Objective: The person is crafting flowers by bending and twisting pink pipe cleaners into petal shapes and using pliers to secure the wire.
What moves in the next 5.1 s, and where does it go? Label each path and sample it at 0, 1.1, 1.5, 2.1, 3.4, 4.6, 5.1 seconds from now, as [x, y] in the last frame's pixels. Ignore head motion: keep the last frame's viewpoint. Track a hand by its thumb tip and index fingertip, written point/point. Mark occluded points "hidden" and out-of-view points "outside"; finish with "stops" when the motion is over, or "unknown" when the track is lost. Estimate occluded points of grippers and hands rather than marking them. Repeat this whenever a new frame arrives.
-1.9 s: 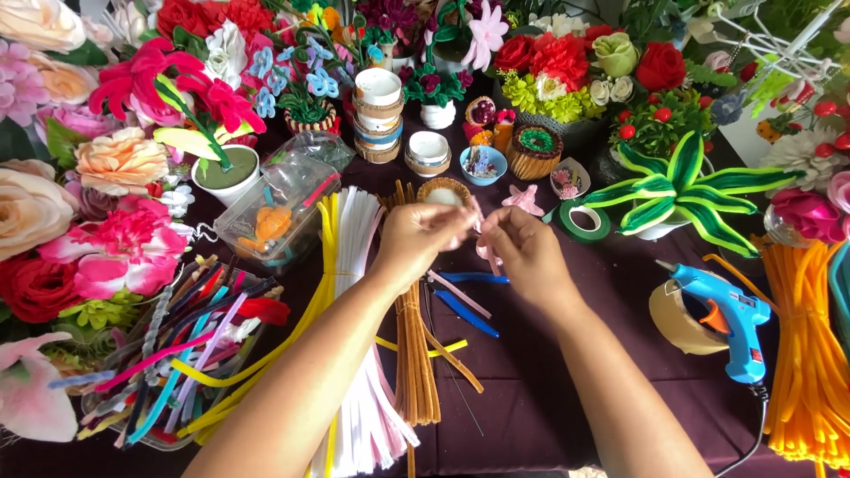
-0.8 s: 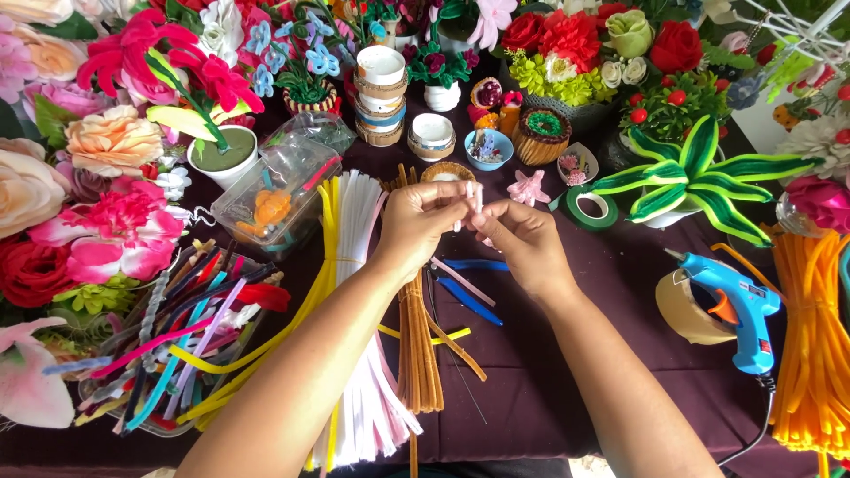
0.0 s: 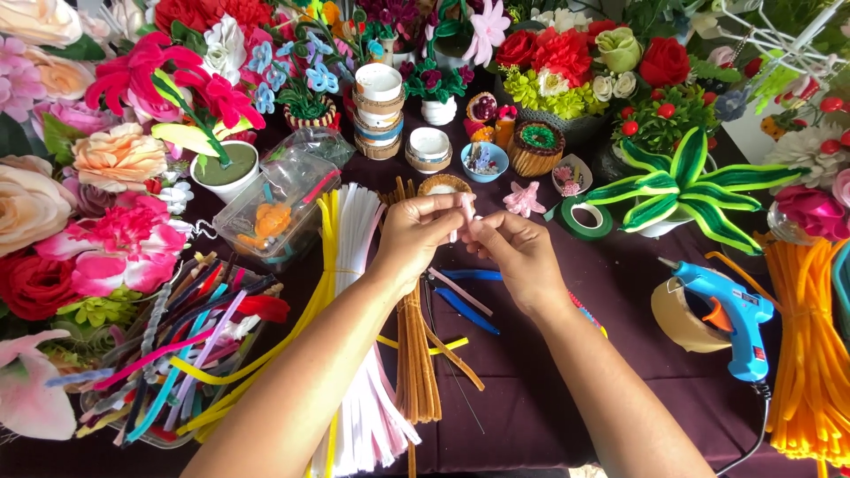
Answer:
short pink pipe cleaner: [464, 212] [458, 219] [460, 214] [439, 216] [466, 219] [463, 219] [469, 212]
short pink pipe cleaner: [460, 292] [460, 292] [460, 292] [493, 259] hidden hidden hidden
left hand: [471, 211]/[471, 194] [471, 200]/[468, 188] [459, 196]/[461, 184] [445, 196]/[454, 183] [472, 214]/[473, 195] [471, 207]/[468, 193] [477, 209]/[476, 199]
right hand: [469, 226]/[469, 235] [469, 223]/[460, 239] [467, 229]/[460, 241] [493, 240]/[483, 251] [470, 228]/[472, 234] [464, 228]/[470, 225] [471, 231]/[471, 229]

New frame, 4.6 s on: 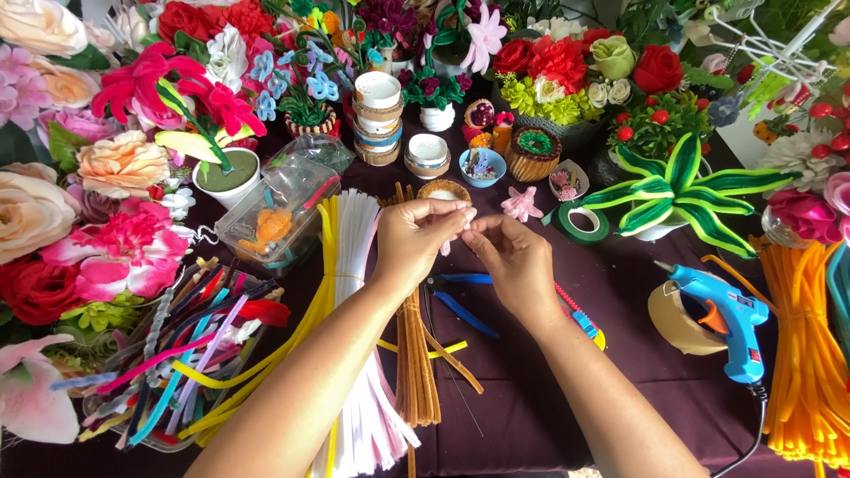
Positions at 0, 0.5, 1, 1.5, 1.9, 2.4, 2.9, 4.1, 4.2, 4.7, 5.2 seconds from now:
short pink pipe cleaner: [461, 223] [467, 217] [477, 226] [474, 227] [470, 235] [477, 235] [474, 231] [475, 224] [474, 223] [473, 221] [478, 234]
short pink pipe cleaner: hidden hidden hidden [450, 214] [451, 215] [453, 213] [450, 213] [455, 216] [452, 216] [421, 286] [421, 286]
left hand: [469, 212]/[466, 198] [475, 213]/[474, 204] [469, 216]/[467, 208] [452, 211]/[455, 177] [455, 219]/[456, 179] [453, 219]/[457, 179] [453, 223]/[454, 176] [464, 237]/[473, 176] [462, 237]/[469, 173] [471, 218]/[475, 202] [459, 202]/[457, 192]
right hand: [462, 232]/[468, 229] [469, 235]/[469, 233] [474, 234]/[474, 231] [473, 243]/[477, 235] [472, 249]/[473, 240] [473, 241]/[477, 234] [471, 241]/[475, 234] [474, 231]/[468, 238] [474, 232]/[467, 240] [468, 227]/[466, 231] [464, 233]/[468, 232]

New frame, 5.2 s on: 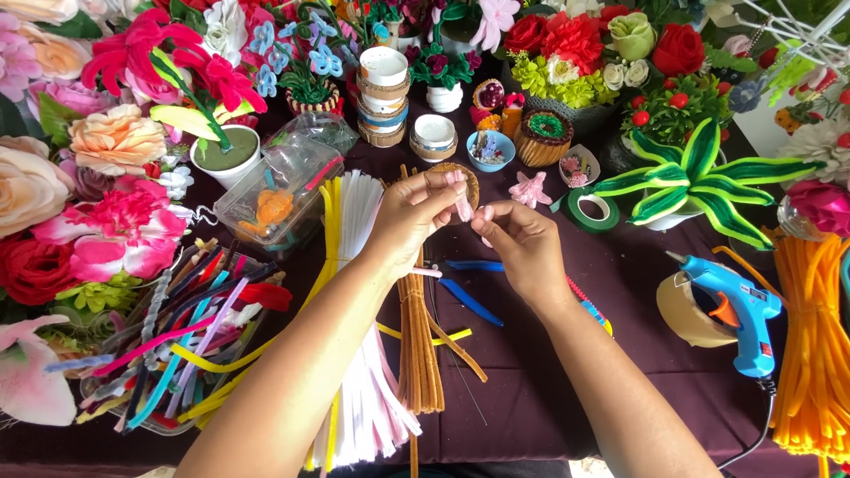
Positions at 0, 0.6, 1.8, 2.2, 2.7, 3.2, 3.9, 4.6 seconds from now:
short pink pipe cleaner: [486, 220] [480, 222] [488, 231] [473, 244] [482, 240] [481, 232] [488, 218] [491, 219]
short pink pipe cleaner: [425, 272] [425, 272] [440, 273] [460, 213] hidden hidden hidden hidden
left hand: [467, 186]/[466, 176] [469, 194]/[471, 189] [434, 270]/[435, 266] [460, 210]/[466, 203] [467, 215]/[473, 206] [471, 222]/[475, 219] [486, 216]/[490, 220] [488, 228]/[499, 223]
right hand: [472, 219]/[475, 218] [473, 219]/[478, 216] [495, 202]/[498, 200] [477, 220]/[483, 209] [475, 232]/[481, 207] [480, 212]/[482, 210] [495, 200]/[494, 205] [501, 196]/[501, 203]

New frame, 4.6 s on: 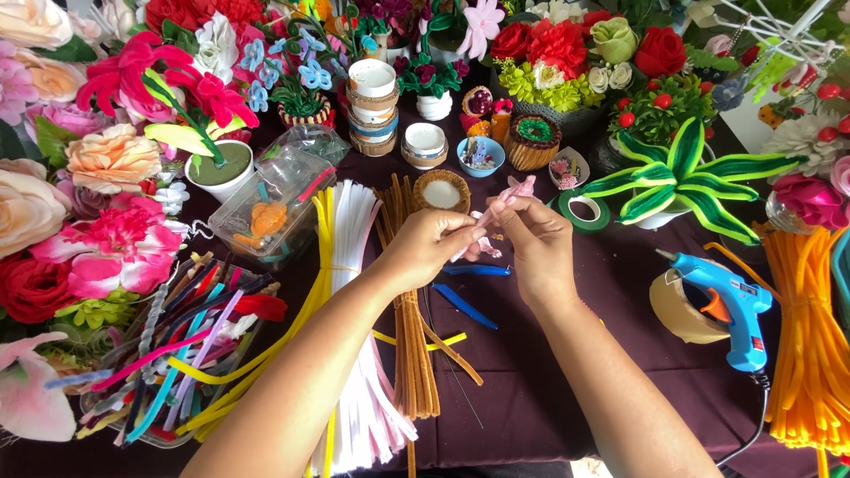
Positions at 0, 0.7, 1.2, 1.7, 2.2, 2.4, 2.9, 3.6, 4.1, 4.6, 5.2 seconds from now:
short pink pipe cleaner: [482, 223] [477, 221] [478, 223] [483, 232] [484, 234] [480, 240] [480, 226] [484, 230] [485, 242] [481, 215] [484, 215]
left hand: [479, 233]/[490, 227] [471, 227]/[482, 232] [472, 233]/[481, 249] [478, 245]/[482, 260] [475, 245]/[482, 258] [476, 249]/[484, 263] [477, 237]/[481, 255] [479, 239]/[489, 256] [477, 260]/[485, 275] [479, 231]/[473, 254] [471, 220]/[477, 226]
right hand: [490, 201]/[490, 207] [485, 200]/[491, 206] [481, 227]/[471, 220] [480, 234]/[475, 234] [482, 235]/[480, 235] [479, 242]/[483, 244] [484, 236]/[485, 237] [508, 224]/[496, 205] [485, 254]/[478, 247] [487, 222]/[487, 226] [486, 216]/[490, 217]

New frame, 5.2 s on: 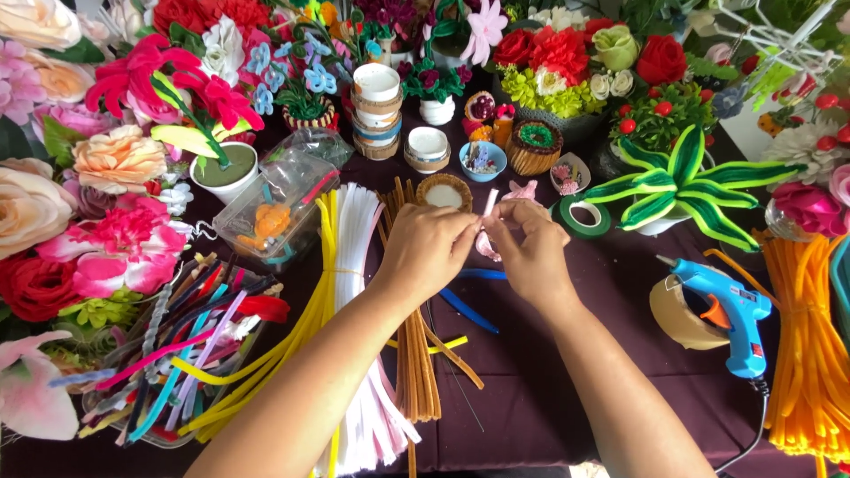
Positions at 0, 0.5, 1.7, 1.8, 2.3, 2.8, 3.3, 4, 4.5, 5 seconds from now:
short pink pipe cleaner: [486, 218] [485, 230] [468, 227] [468, 230] [471, 233] [482, 232] [481, 212] stops
left hand: [473, 223]/[479, 229] [481, 230]/[484, 230] [468, 211]/[471, 202] [471, 214]/[471, 204] [471, 216]/[470, 200] [472, 239]/[474, 227] [476, 227]/[476, 217] [480, 230]/[479, 227] [472, 225]/[471, 222] [475, 223]/[475, 220]
right hand: [488, 219]/[492, 221] [488, 235]/[493, 231] [470, 221]/[472, 211] [469, 220]/[473, 209] [467, 222]/[469, 211] [475, 246]/[473, 213] [479, 224]/[488, 212] [486, 219]/[489, 212] [488, 214]/[495, 205] [480, 218]/[491, 203]

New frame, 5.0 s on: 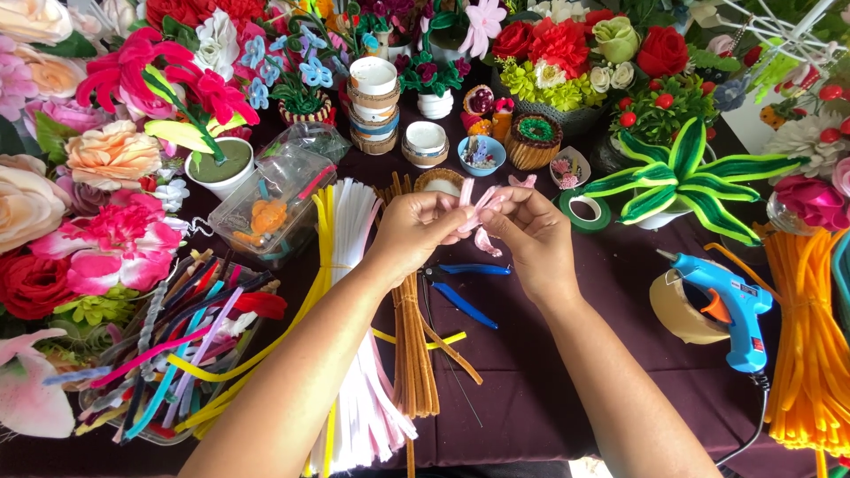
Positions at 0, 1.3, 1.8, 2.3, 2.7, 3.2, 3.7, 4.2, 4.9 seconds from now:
short pink pipe cleaner: [474, 210] [476, 222] [464, 198] [474, 220] [470, 234] [450, 265] [459, 253] [465, 235] [467, 225]
left hand: [473, 218]/[472, 215] [472, 221]/[477, 210] [462, 203]/[463, 191] [475, 228]/[476, 213] [471, 242]/[477, 235] [460, 265]/[465, 266] [464, 254]/[470, 250] [471, 234]/[476, 233] [471, 230]/[476, 228]
right hand: [477, 213]/[489, 198] [478, 214]/[478, 210] [469, 232]/[481, 193] [474, 224]/[480, 200] [474, 241]/[470, 209] [461, 259]/[452, 252] [469, 242]/[466, 241] [476, 218]/[479, 215] [476, 211]/[472, 213]

